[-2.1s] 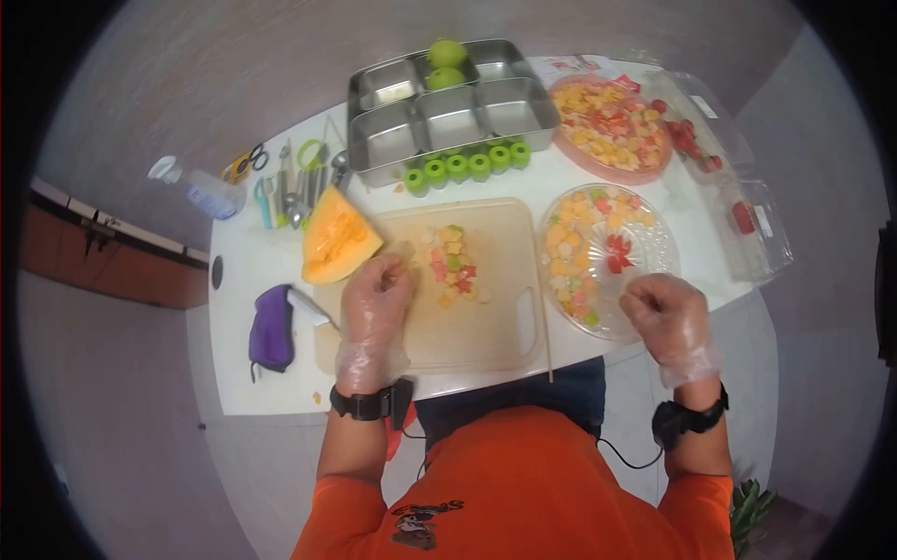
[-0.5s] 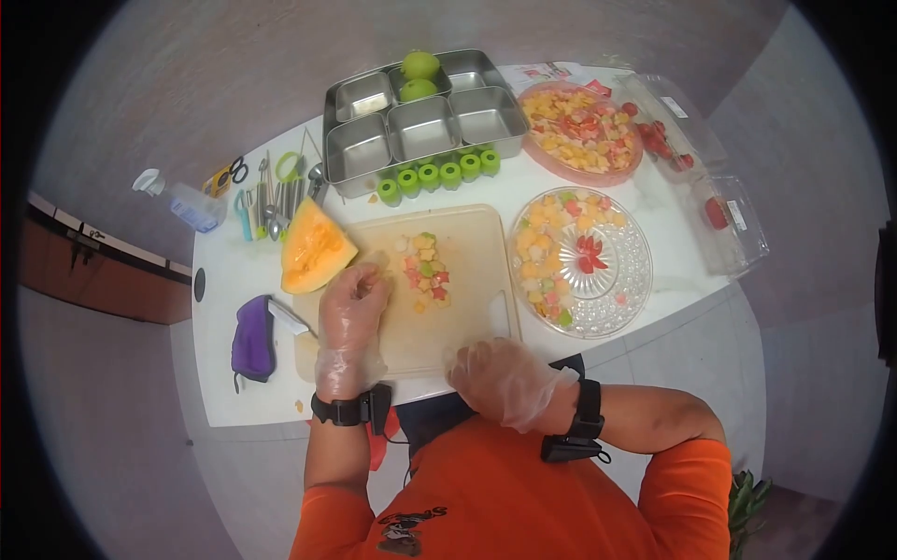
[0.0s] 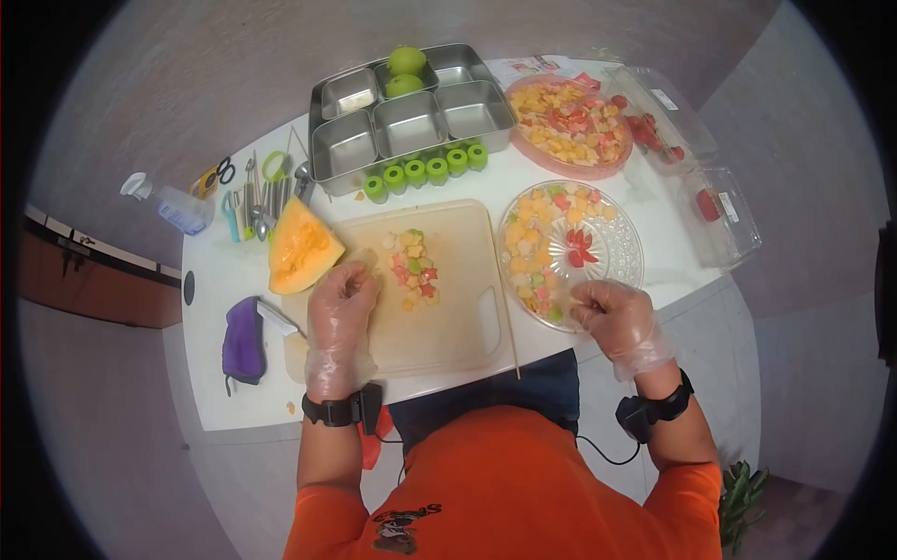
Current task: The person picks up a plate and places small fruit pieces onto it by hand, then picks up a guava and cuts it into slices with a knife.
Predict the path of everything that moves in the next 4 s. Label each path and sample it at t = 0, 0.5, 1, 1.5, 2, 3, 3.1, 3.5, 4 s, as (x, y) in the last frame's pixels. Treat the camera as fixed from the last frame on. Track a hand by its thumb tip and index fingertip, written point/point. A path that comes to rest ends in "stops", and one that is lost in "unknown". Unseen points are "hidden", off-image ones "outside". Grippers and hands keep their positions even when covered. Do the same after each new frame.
star-shaped yellow melon piece: hidden hidden hidden hidden hidden (415, 320) (424, 322) (441, 326) (459, 330)
left hand: (373, 281)/(366, 270) (373, 282)/(366, 270) (370, 284)/(362, 272) (367, 283)/(361, 270) (366, 284)/(360, 270) (383, 298)/(419, 280) (404, 303)/(432, 284) (448, 309)/(463, 296) (460, 304)/(467, 302)
right hand: (577, 312)/(575, 298) (580, 308)/(577, 303) (591, 297)/(589, 289) (428, 239)/(410, 222) (430, 243)/(425, 239) (440, 312)/(415, 291) (450, 312)/(423, 293) (485, 310)/(477, 296) (610, 284)/(611, 280)

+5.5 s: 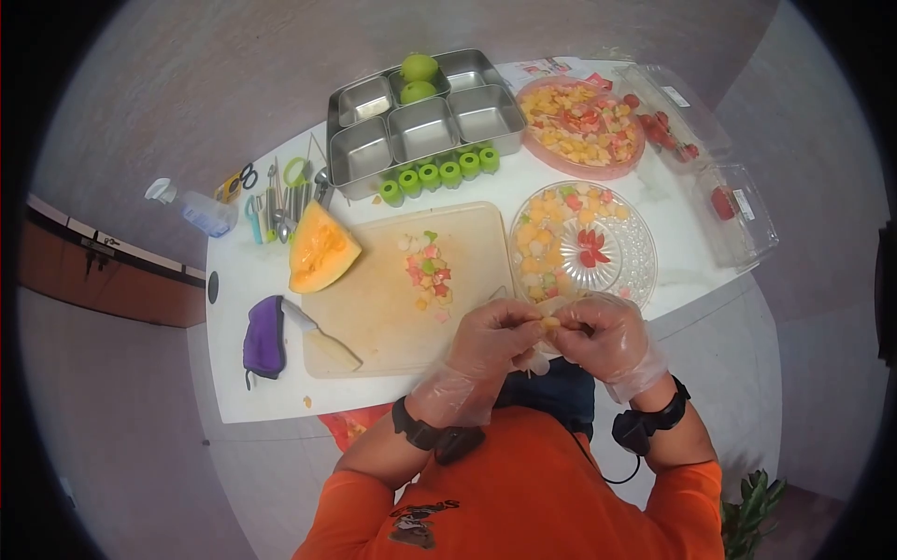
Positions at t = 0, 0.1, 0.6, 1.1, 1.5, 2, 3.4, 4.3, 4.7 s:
handful of mixed fruit pieces: (428, 267) (428, 267) (428, 267) (428, 267) (428, 267) (428, 267) (428, 267) (428, 267) (416, 291)
small yellow melon cutout: (549, 323) (562, 317) (597, 303) hidden hidden hidden hidden hidden hidden
star-shaped yellow melon piece: hidden hidden (491, 324) (493, 322) (507, 331) (604, 296) hidden hidden hidden
left hand: (536, 323)/(536, 317) (533, 323)/(531, 314) (488, 295)/(501, 286) (481, 290)/(504, 283) (481, 290)/(519, 282) (467, 287)/(504, 285) (344, 303)/(368, 295) (344, 303)/(365, 294) (337, 301)/(364, 282)
right hand: (560, 333)/(563, 324) (571, 327)/(575, 319) (603, 305)/(609, 303) (614, 296)/(622, 294) (524, 338)/(519, 319) (612, 306)/(610, 299) (447, 264)/(425, 235) (426, 272)/(425, 262) (383, 271)/(379, 257)

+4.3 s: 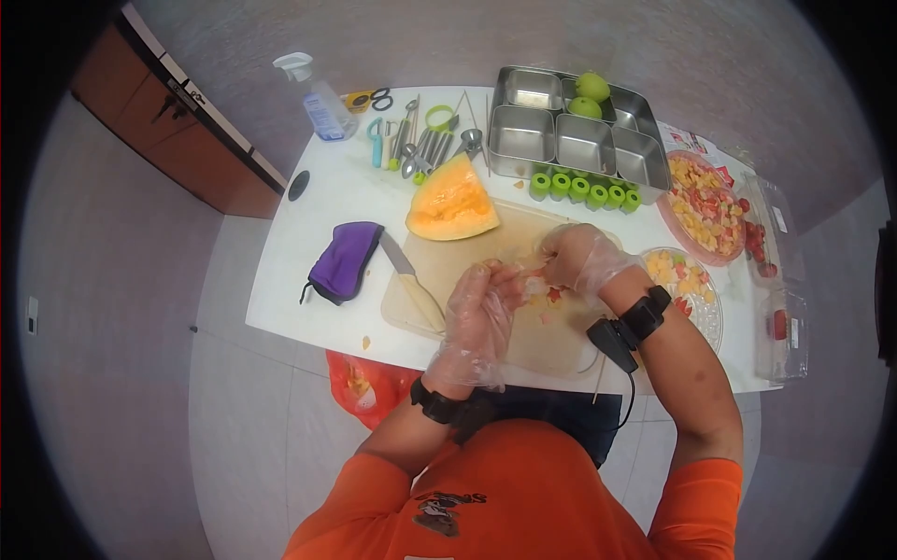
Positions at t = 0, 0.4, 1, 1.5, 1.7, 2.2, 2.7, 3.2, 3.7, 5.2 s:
handful of mixed fruit pieces: (541, 287) (525, 296) (501, 309) (501, 306) (500, 306) (504, 294) (496, 295) stops
left hand: (472, 265)/(497, 266) (465, 260)/(502, 255) (489, 266)/(501, 261) (493, 268)/(503, 268) (491, 269)/(503, 268) (470, 257)/(509, 258) (454, 260)/(490, 267) (460, 259)/(492, 265) stops
right hand: (551, 272)/(551, 262) (538, 255)/(536, 241) (569, 250)/(567, 238) (562, 293)/(555, 265) (567, 288)/(560, 280) (523, 266)/(520, 257) (538, 281)/(542, 246) (536, 280)/(542, 274) (521, 261)/(518, 253) (555, 273)/(560, 250)

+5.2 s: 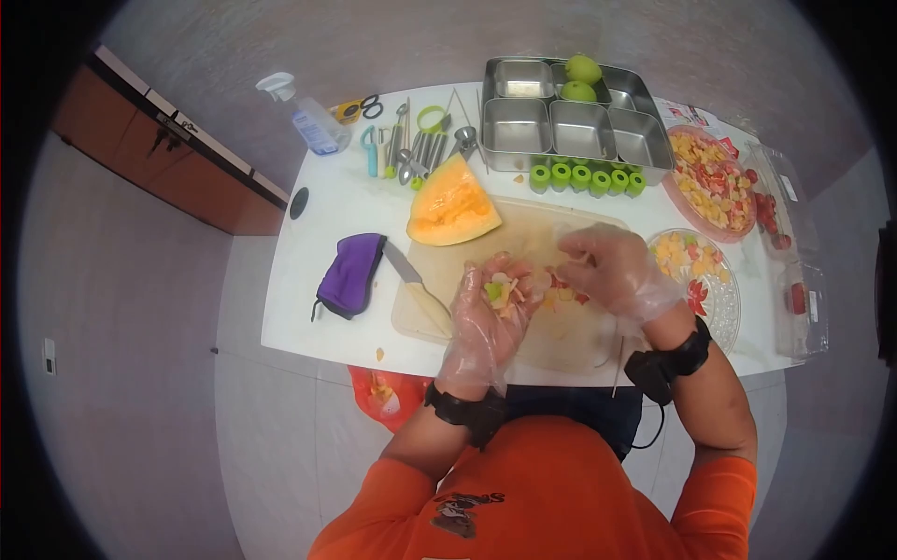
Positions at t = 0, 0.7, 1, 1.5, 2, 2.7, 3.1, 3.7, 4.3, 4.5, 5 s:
handful of mixed fruit pieces: (503, 291) (508, 295) (508, 294) (507, 294) (507, 294) (506, 297) (508, 296) (510, 295) (520, 298) (527, 299) (528, 298)
left hand: (465, 263)/(502, 261) (470, 262)/(505, 261) (472, 262)/(506, 263) (473, 262)/(505, 263) (471, 263)/(505, 264) (469, 263)/(501, 261) (470, 263)/(503, 265) (476, 262)/(510, 265) (484, 263)/(522, 267) (495, 264)/(529, 269) (495, 261)/(529, 265)
right hand: (561, 269)/(565, 245) (587, 289)/(592, 285) (586, 284)/(591, 282) (581, 286)/(581, 284) (584, 297)/(585, 296) (545, 274)/(541, 260) (580, 307)/(587, 299) (591, 327)/(593, 325) (724, 323)/(720, 304) (701, 357)/(699, 346) (702, 346)/(703, 336)

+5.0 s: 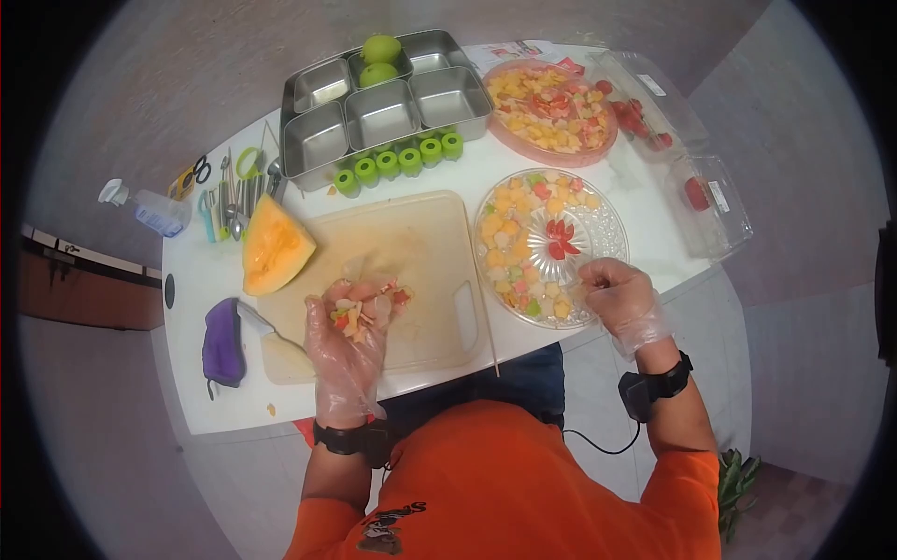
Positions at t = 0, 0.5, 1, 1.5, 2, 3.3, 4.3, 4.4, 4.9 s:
handful of mixed fruit pieces: (353, 318) (351, 318) (351, 317) (341, 321) (334, 320) (347, 319) (345, 321) (347, 320) (352, 317)
left hand: (305, 296)/(343, 285) (305, 296)/(342, 286) (304, 297)/(341, 286) (297, 300)/(328, 295) (292, 304)/(325, 299) (300, 297)/(332, 294) (302, 299)/(337, 294) (302, 300)/(338, 295) (300, 305)/(348, 281)
right hand: (586, 288)/(584, 277) (579, 288)/(577, 279) (583, 288)/(581, 284) (495, 300)/(485, 277) (424, 361)/(422, 344) (598, 295)/(601, 282) (604, 291)/(598, 269) (608, 276)/(603, 254) (364, 328)/(362, 304)

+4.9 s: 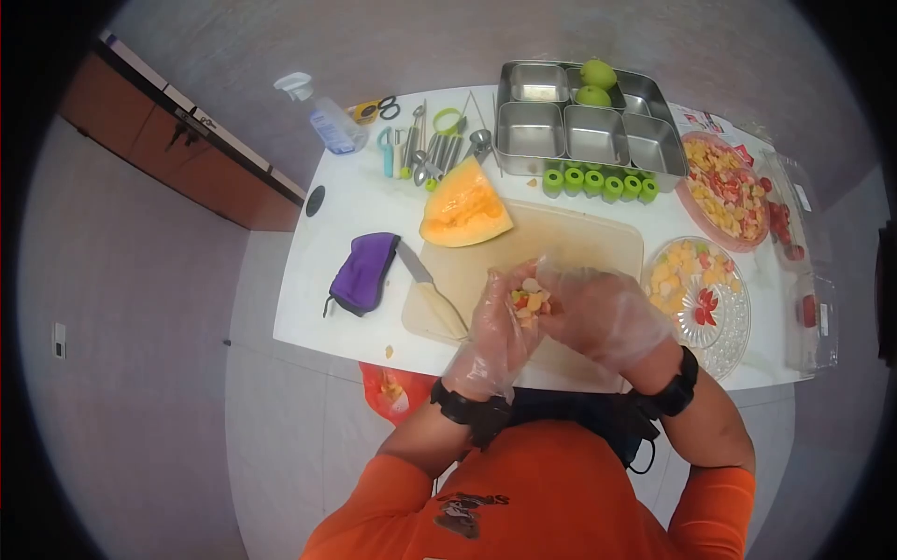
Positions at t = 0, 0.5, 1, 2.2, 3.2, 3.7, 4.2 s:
handful of mixed fruit pieces: (530, 301) (528, 306) (520, 314) (539, 307) (505, 302) stops
left hand: (488, 270)/(536, 268) (500, 270)/(544, 265) (494, 268)/(536, 268) (497, 260)/(539, 271) (457, 264)/(498, 267) (459, 264)/(500, 264) (466, 262)/(505, 257)
right hand: (550, 314)/(554, 293) (545, 306)/(553, 299) (539, 307)/(535, 288) (726, 287)/(726, 287) (544, 291)/(549, 263) (556, 280)/(560, 277) (527, 270)/(524, 258)

